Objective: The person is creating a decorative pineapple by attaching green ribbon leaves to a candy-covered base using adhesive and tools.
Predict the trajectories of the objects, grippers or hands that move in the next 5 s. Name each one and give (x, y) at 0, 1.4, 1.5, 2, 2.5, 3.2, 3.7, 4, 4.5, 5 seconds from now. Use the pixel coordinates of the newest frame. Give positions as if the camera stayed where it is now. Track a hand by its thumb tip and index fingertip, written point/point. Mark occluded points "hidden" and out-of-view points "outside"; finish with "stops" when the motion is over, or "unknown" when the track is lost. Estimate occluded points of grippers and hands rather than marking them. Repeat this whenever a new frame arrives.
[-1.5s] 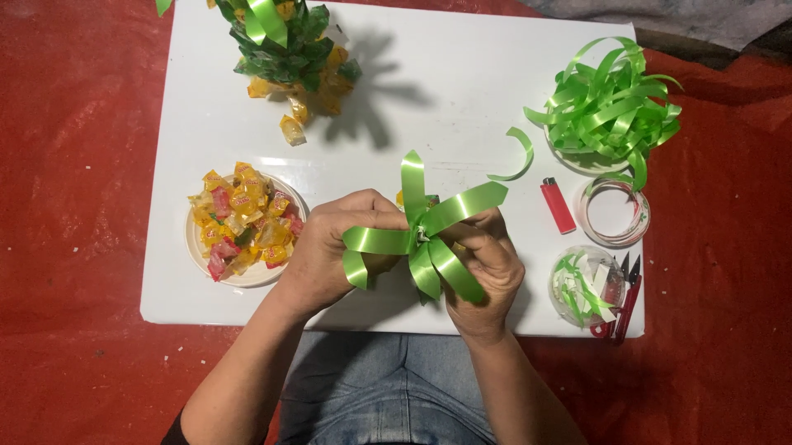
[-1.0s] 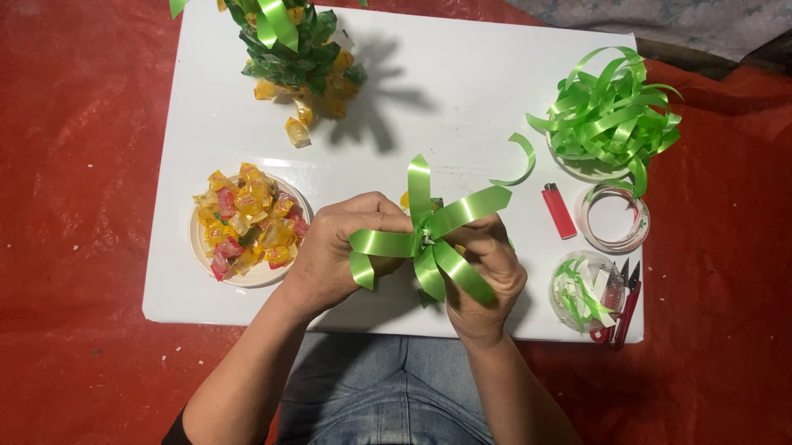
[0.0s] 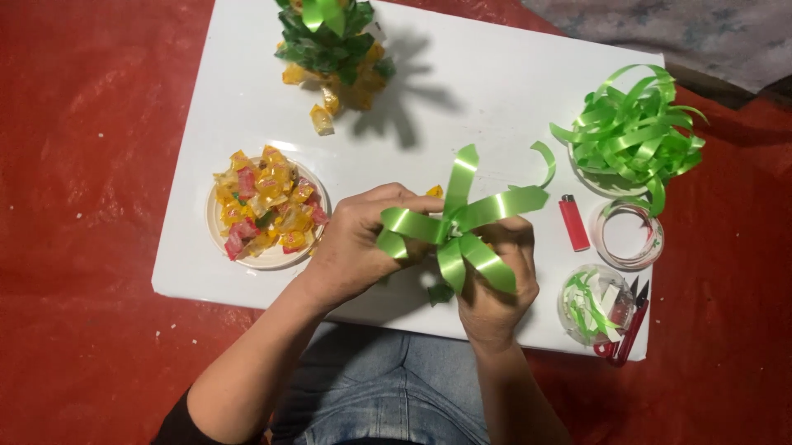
candy pineapple with white paper stem and ribbon crown: (452, 230) (451, 193) (453, 197) (449, 203) (447, 208) (447, 208) (447, 208) (447, 208) (447, 208) (459, 201)
pointed green ribbon leaf: (391, 244) (365, 252) (368, 254) (374, 245) (416, 282) (470, 321) (496, 305) (502, 295) (422, 268) (433, 248)
left hand: (435, 242)/(445, 202) (403, 213)/(422, 193) (404, 213)/(421, 192) (429, 243)/(420, 211) (446, 287)/(425, 268) (469, 334)/(469, 337) (468, 316)/(474, 303) (466, 293)/(480, 280) (424, 234)/(431, 221) (442, 226)/(439, 213)
right hand: (449, 236)/(467, 230) (446, 208)/(464, 182) (436, 213)/(457, 176) (443, 233)/(477, 184) (464, 293)/(483, 262) (455, 334)/(472, 297) (482, 300)/(494, 280) (479, 275)/(491, 265) (481, 253)/(495, 245) (449, 236)/(498, 181)

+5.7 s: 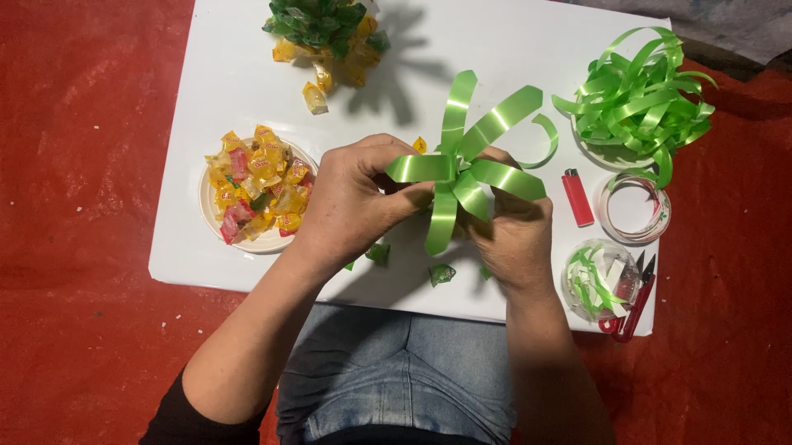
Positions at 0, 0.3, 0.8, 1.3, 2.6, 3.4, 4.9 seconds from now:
candy pineapple with white paper stem and ribbon crown: (455, 171) (458, 168) (457, 165) (457, 171) (459, 171) (462, 179) (476, 160)
pointed green ribbon leaf: (442, 220) (446, 219) (424, 207) (418, 208) (432, 213) (458, 226) (477, 206)
left hand: (441, 188)/(429, 183) (439, 186)/(428, 185) (432, 180)/(433, 167) (439, 193)/(434, 172) (456, 189)/(454, 161) (451, 198)/(450, 165) (470, 172)/(461, 147)
right hand: (436, 198)/(458, 172) (439, 200)/(463, 165) (441, 199)/(461, 170) (441, 199)/(461, 168) (446, 194)/(470, 161) (438, 204)/(462, 179) (473, 172)/(492, 162)

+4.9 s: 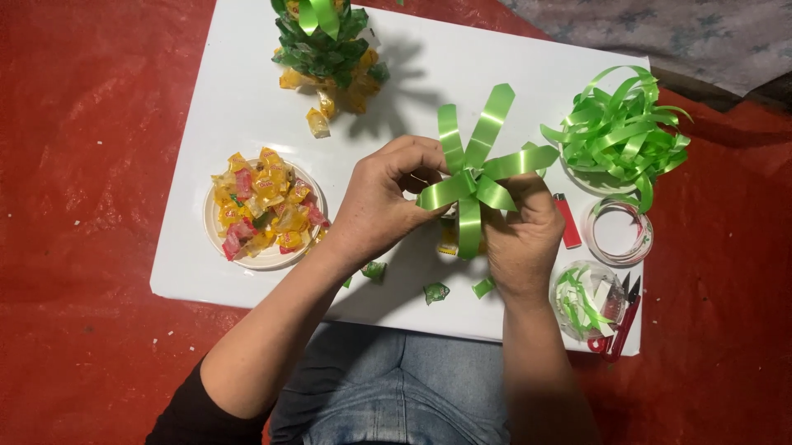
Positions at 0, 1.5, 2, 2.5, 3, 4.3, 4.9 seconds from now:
candy pineapple with white paper stem and ribbon crown: (468, 184) (465, 174) (469, 174) (467, 171) (470, 167) (463, 171) (451, 174)
pointed green ribbon leaf: (469, 226) (458, 217) (464, 218) (471, 215) (470, 213) (454, 216) (411, 188)
left hand: (463, 195)/(454, 172) (464, 186)/(454, 168) (467, 188)/(458, 166) (465, 180)/(456, 159) (465, 175)/(452, 162) (464, 190)/(445, 160) (444, 184)/(430, 165)
right hand: (466, 195)/(482, 186) (465, 190)/(483, 173) (469, 194)/(483, 176) (474, 184)/(487, 168) (473, 182)/(478, 168) (453, 198)/(464, 179) (443, 187)/(466, 180)

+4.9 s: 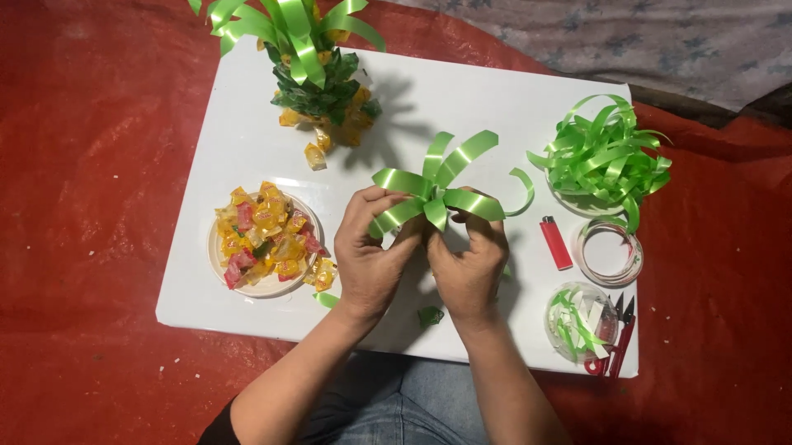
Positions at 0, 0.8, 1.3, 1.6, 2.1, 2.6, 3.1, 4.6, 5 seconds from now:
candy pineapple with white paper stem and ribbon crown: (431, 204) (424, 206) (425, 205) (424, 205) (429, 202) (429, 198) (425, 196) (429, 193) (421, 184)
pointed green ribbon leaf: (394, 218) (391, 204) (392, 204) (390, 209) (392, 213) (400, 220) (393, 209) (425, 233) (416, 224)
left hand: (423, 214)/(409, 196) (417, 215)/(408, 199) (415, 211)/(408, 196) (415, 212)/(406, 195) (430, 214)/(422, 196) (424, 214)/(417, 192) (421, 206)/(415, 185) (425, 204)/(416, 183) (414, 202)/(405, 178)
right hand: (425, 215)/(445, 209) (423, 221)/(444, 204) (436, 215)/(443, 199) (437, 214)/(448, 198) (430, 211)/(439, 200) (434, 209)/(439, 197) (435, 210)/(442, 193) (435, 205)/(436, 195) (435, 202)/(436, 187)

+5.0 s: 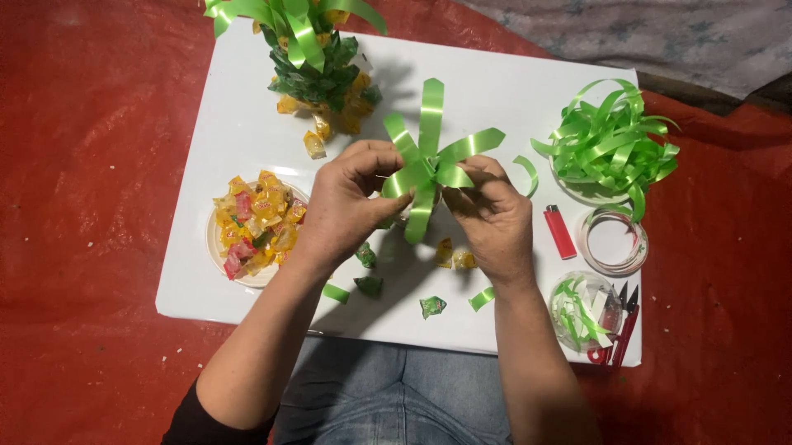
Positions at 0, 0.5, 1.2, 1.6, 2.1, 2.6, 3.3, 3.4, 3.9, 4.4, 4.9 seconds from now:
pointed green ribbon leaf: (420, 214) (422, 218) (460, 208) (478, 205) (481, 204) (482, 209) (495, 181) stops
curled green ribbon leaf: (533, 177) (533, 177) (533, 177) (533, 177) (533, 177) (528, 175) (540, 170) (516, 181) (549, 219) (490, 259) (424, 266)
left hand: (418, 192)/(409, 167) (405, 209)/(406, 157) (428, 217)/(406, 181) (428, 218)/(405, 186) (416, 191)/(418, 176) (435, 211)/(420, 149) (432, 194)/(411, 146) (431, 194)/(404, 142) (434, 257)/(436, 242) (441, 263)/(446, 238) (422, 238)/(424, 235)
right hand: (440, 192)/(441, 176) (431, 229)/(454, 191) (461, 217)/(477, 182) (450, 202)/(460, 179) (448, 193)/(460, 176) (518, 197)/(526, 175) (522, 200)/(520, 198) (514, 201)/(514, 190) (547, 215)/(542, 208) (522, 246)/(526, 239) (444, 258)/(459, 229)

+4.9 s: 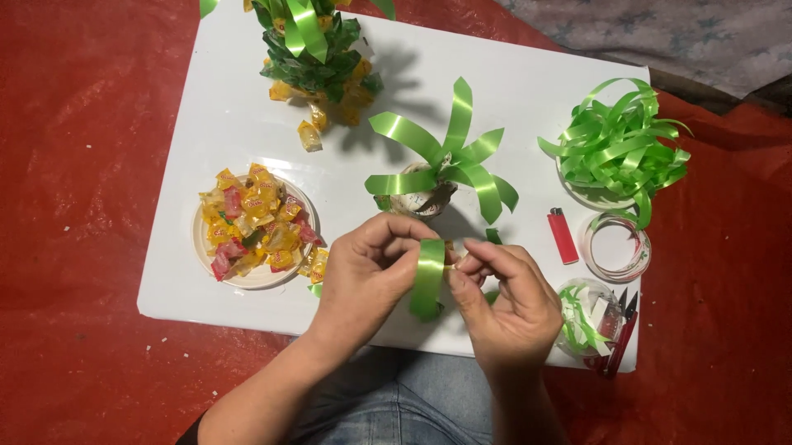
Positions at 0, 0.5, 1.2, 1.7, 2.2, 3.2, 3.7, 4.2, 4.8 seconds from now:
pointed green ribbon leaf: (505, 192) (505, 192) (505, 192) (507, 193) (504, 190) (485, 212) (494, 186) (539, 170) (539, 170)
curled green ribbon leaf: (428, 274) (423, 274) (448, 248) (455, 226) (443, 225) (450, 230) (418, 243) (409, 248) (491, 315)
left hand: (430, 250)/(433, 247) (440, 250)/(445, 240) (433, 217)/(429, 206) (435, 197)/(428, 191) (439, 194)/(433, 183) (433, 201)/(427, 200) (410, 217)/(410, 209) (403, 222)/(402, 222) (489, 287)/(490, 278)
right hand: (453, 272)/(472, 243) (460, 245)/(454, 229) (446, 233)/(451, 221) (452, 208)/(467, 172) (447, 201)/(445, 189) (435, 208)/(449, 192) (473, 202)/(481, 176) (517, 222)/(525, 192) (631, 170)/(632, 175)

